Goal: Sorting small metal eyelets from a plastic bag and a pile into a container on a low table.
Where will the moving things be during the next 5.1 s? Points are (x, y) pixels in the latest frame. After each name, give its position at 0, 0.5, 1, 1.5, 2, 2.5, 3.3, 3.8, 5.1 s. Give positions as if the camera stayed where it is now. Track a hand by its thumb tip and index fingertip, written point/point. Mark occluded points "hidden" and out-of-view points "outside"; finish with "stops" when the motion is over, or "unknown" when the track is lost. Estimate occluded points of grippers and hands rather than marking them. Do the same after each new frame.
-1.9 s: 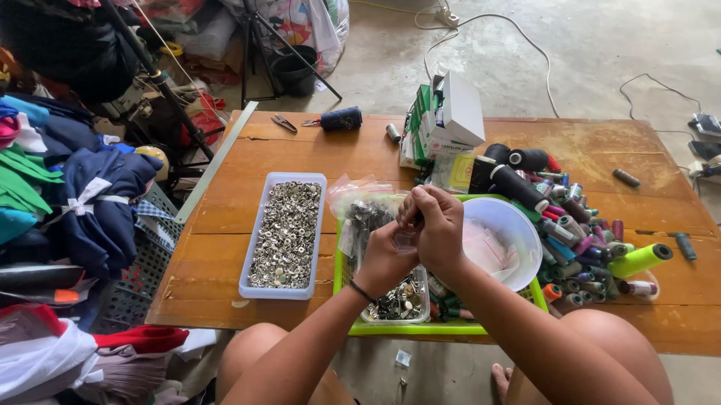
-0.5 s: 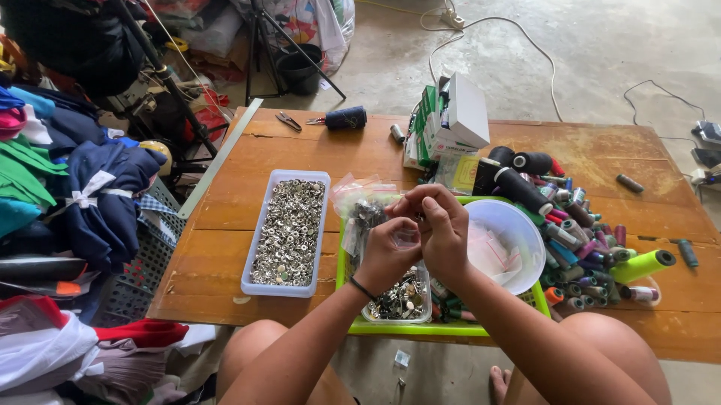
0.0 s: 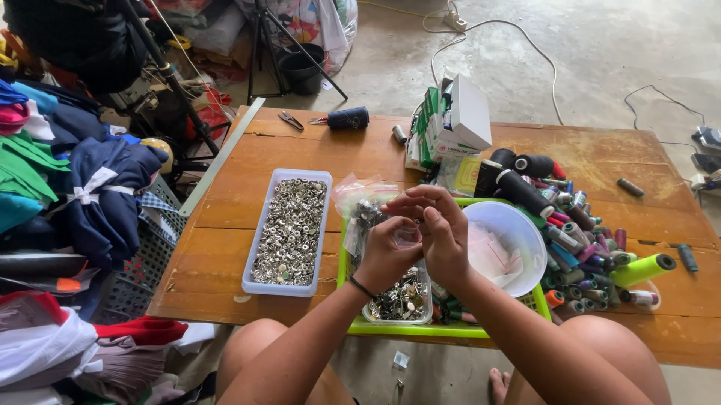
small clear zip bag: (407, 236) (403, 233) (368, 213) (371, 213) (372, 212) (367, 210) (399, 233) stops
left hand: (430, 244)/(421, 238) (429, 240)/(422, 231) (395, 210)/(387, 204) (397, 211)/(389, 205) (397, 212)/(390, 204) (394, 213)/(384, 199) (425, 246)/(416, 233) (420, 244)/(432, 217) (421, 244)/(416, 233)
right hand: (434, 211)/(411, 192) (430, 208)/(412, 183) (391, 278)/(394, 277) (396, 299)/(381, 284) (389, 272)/(374, 260) (392, 270)/(382, 267) (413, 214)/(407, 200) (405, 228)/(393, 218) (407, 226)/(395, 228)

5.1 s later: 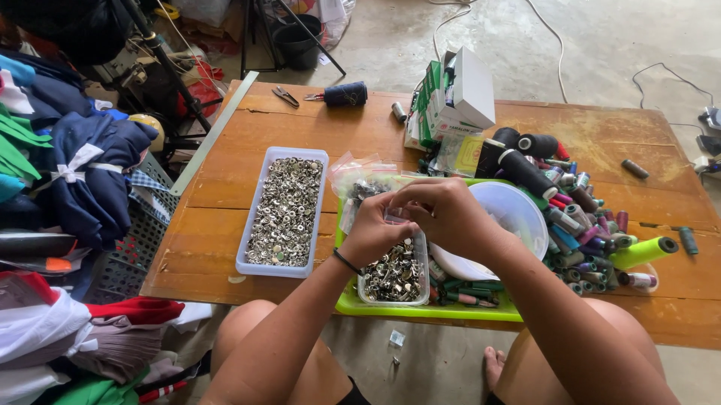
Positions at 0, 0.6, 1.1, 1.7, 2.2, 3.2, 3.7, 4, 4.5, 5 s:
small clear zip bag: (395, 218) (380, 210) (403, 208) (409, 214) (413, 213) (468, 151) (415, 178) (404, 188) (404, 188) hidden
left hand: (420, 226)/(415, 215) (390, 187)/(394, 178) (406, 202)/(400, 185) (414, 200)/(409, 195) (422, 204)/(423, 197) (358, 159)/(358, 158) (408, 171)/(405, 167) (397, 174)/(396, 162) (395, 174)/(395, 168) (415, 198)/(415, 194)
right hand: (406, 207)/(394, 209) (404, 227)/(398, 222) (398, 214)/(406, 208) (416, 194)/(416, 190) (418, 194)/(419, 198) (487, 143)/(481, 148) (425, 163)/(427, 162) (426, 163)/(428, 155) (464, 192)/(461, 189) (473, 240)/(467, 229)

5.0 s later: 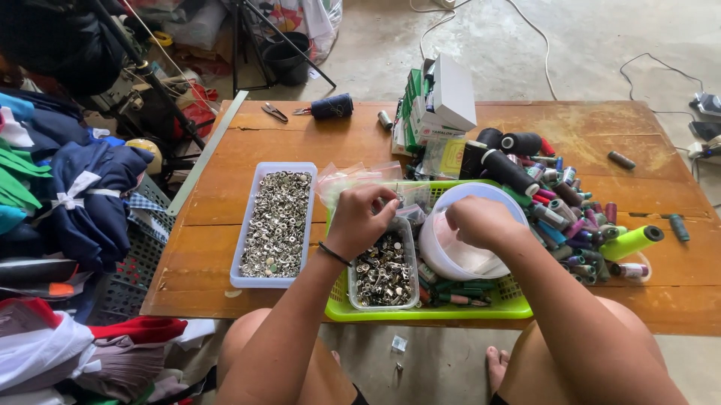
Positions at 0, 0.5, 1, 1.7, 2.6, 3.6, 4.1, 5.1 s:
small clear zip bag: hidden (469, 212) (420, 211) (399, 222) (388, 223) (351, 200) (350, 197) (347, 207)
left hand: (397, 202)/(397, 199) (397, 202)/(399, 198) (419, 216)/(409, 224) (408, 230)/(404, 221) (411, 250)/(406, 201) (378, 191)/(367, 194) (376, 195)/(366, 187) (370, 192)/(367, 186)
right hand: (462, 240)/(455, 229) (465, 205)/(462, 201) (420, 205)/(417, 199) (404, 224)/(398, 213) (405, 226)/(401, 229) (380, 269)/(378, 263) (372, 279)/(367, 255) (373, 254)/(368, 249)

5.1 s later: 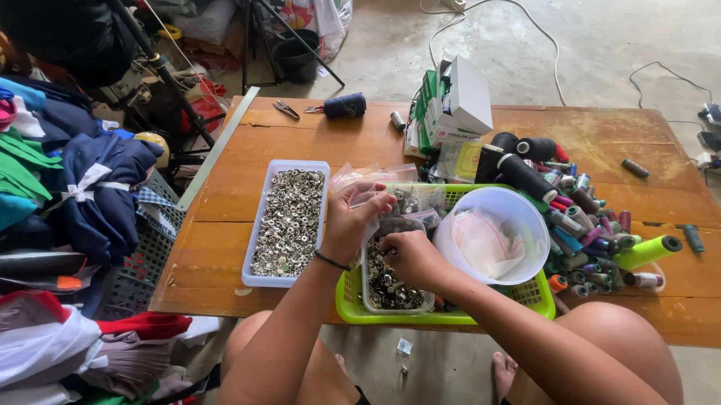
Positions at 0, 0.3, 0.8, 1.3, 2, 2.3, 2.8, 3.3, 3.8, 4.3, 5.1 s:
small clear zip bag: (365, 209) (371, 204) (406, 228) (408, 229) (410, 232) (407, 230) (398, 232) (390, 224) (380, 215) (380, 216) (372, 211)
left hand: (390, 194)/(386, 188) (396, 206)/(391, 194) (428, 243)/(421, 228) (430, 243)/(427, 231) (435, 234)/(432, 233) (436, 240)/(429, 230) (412, 208)/(424, 211) (413, 214)/(409, 205) (411, 213)/(393, 208) (412, 213)/(394, 210) (406, 209)/(389, 201)
right hand: (386, 257)/(381, 251) (397, 251)/(390, 242) (421, 226)/(414, 211) (414, 232)/(410, 218) (419, 233)/(410, 222) (428, 221)/(426, 217) (458, 216)/(458, 213) (466, 238)/(460, 229) (409, 272)/(405, 270) (375, 294)/(382, 266) (393, 259)/(389, 260)

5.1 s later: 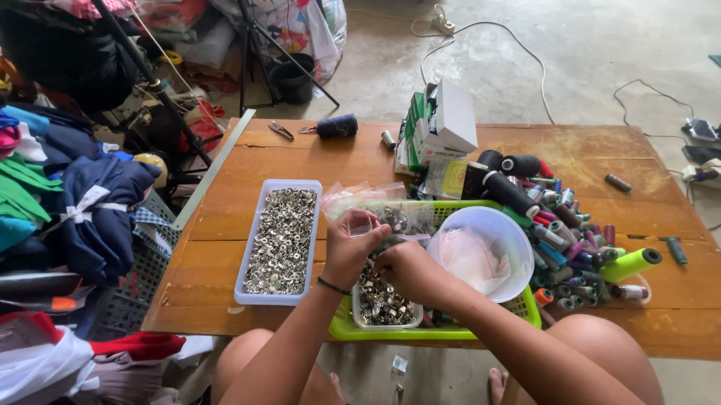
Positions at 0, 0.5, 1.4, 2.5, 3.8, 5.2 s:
small clear zip bag: (359, 227) (378, 237) (381, 239) (380, 238) (378, 239) (388, 230)
left hand: (391, 225)/(376, 218) (404, 244)/(390, 229) (403, 252)/(400, 240) (406, 246)/(398, 235) (374, 219)/(385, 195) (391, 222)/(386, 224)
right hand: (382, 274)/(378, 275) (396, 231)/(390, 222) (380, 235)/(377, 230) (387, 231)/(386, 231) (381, 229)/(378, 209) (391, 222)/(392, 223)

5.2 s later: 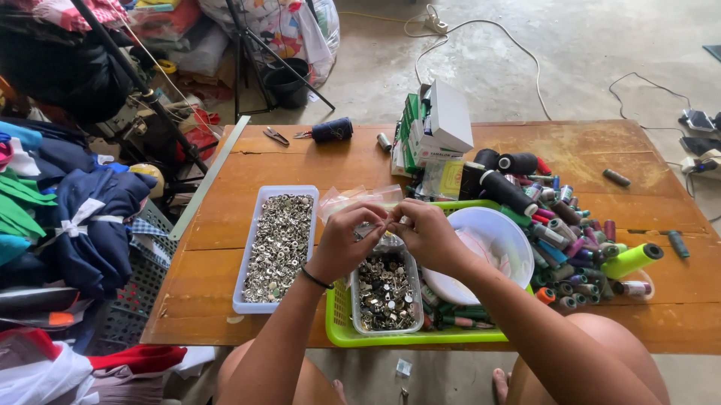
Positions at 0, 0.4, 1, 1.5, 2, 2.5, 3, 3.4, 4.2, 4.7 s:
small clear zip bag: (385, 234) (386, 228) (385, 215) (394, 218) (391, 220) (398, 219) stops
small clear zip bag: hidden hidden hidden hidden hidden hidden hidden (459, 242) (414, 256) (418, 247)
left hand: (387, 226)/(383, 229) (379, 224)/(375, 225) (371, 218)/(367, 224) (383, 210)/(380, 213) (374, 212)/(374, 204) (386, 232)/(388, 230) (393, 238)/(393, 236) (394, 240)/(394, 238) (402, 249)/(406, 246) (400, 246)/(403, 247)
right hand: (388, 225)/(389, 226) (396, 219)/(396, 219) (397, 210)/(401, 208) (410, 204)/(409, 205) (409, 209)/(408, 202) (407, 270)/(403, 274) (462, 259)/(451, 254) (474, 237)/(471, 238) (427, 253)/(427, 222) (409, 250)/(409, 235)

